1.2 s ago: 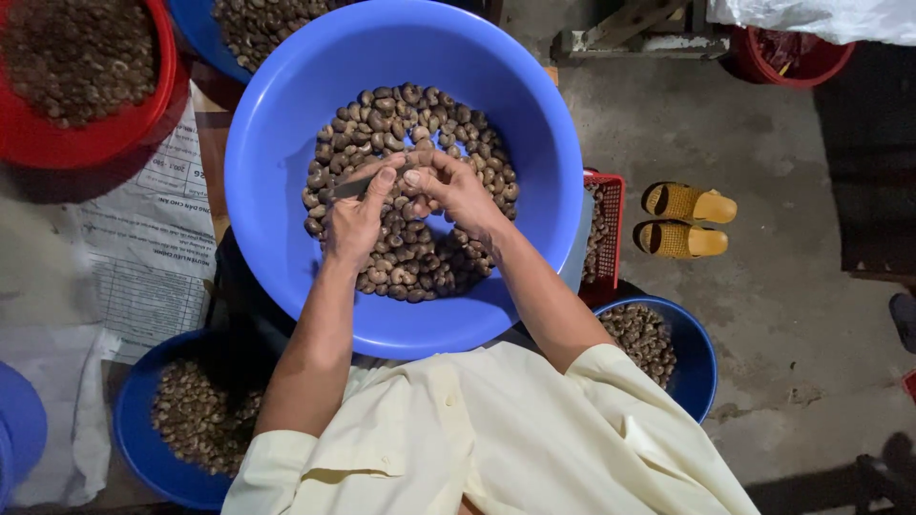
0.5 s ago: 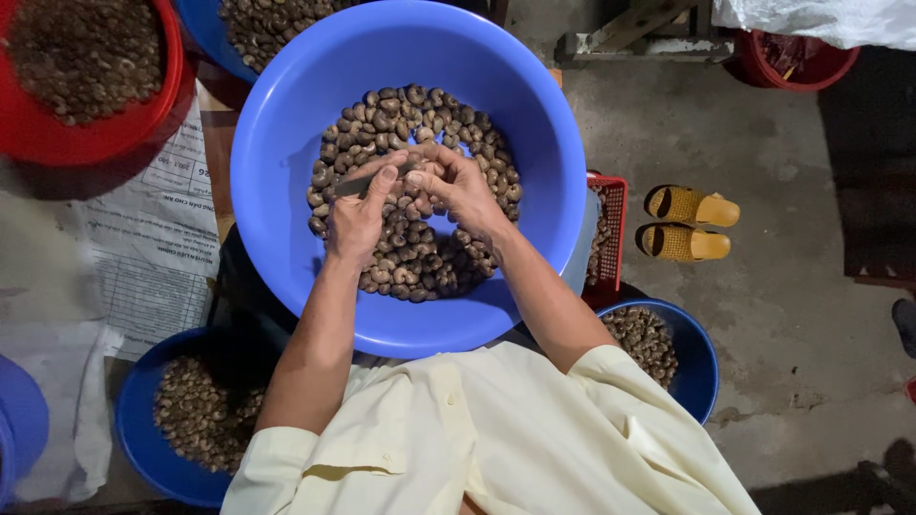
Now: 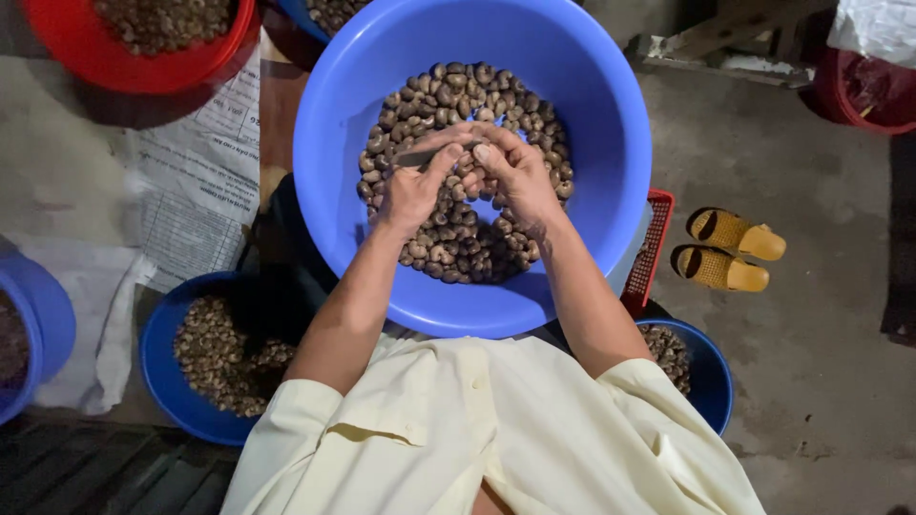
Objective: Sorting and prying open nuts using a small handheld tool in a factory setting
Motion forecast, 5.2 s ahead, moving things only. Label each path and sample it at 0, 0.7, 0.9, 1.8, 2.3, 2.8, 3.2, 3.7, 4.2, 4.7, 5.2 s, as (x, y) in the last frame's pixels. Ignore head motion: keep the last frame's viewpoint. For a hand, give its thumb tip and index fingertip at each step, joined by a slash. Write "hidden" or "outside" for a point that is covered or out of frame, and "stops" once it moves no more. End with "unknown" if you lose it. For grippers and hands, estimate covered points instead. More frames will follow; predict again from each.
small dark knife: (417, 157) (414, 156) (415, 156) (417, 151) (435, 160) (442, 166) (446, 166) (442, 165) (427, 159) stops
left hand: (458, 141)/(468, 128) (454, 137)/(466, 128) (453, 137)/(463, 127) (453, 140)/(465, 131) (459, 154)/(468, 143) (465, 163)/(472, 152) (465, 158)/(471, 149) (455, 153)/(462, 148) (464, 145)/(475, 138) (461, 151)/(464, 140) (463, 153)/(465, 144)
right hand: (479, 149)/(470, 129) (473, 153)/(472, 130) (473, 156)/(473, 127) (485, 150)/(484, 128) (696, 235)/(699, 229) (667, 338)/(678, 336) (578, 192)/(575, 170) (481, 189)/(481, 167) (482, 154)/(484, 129) (472, 160)/(472, 125) (464, 164)/(475, 118)

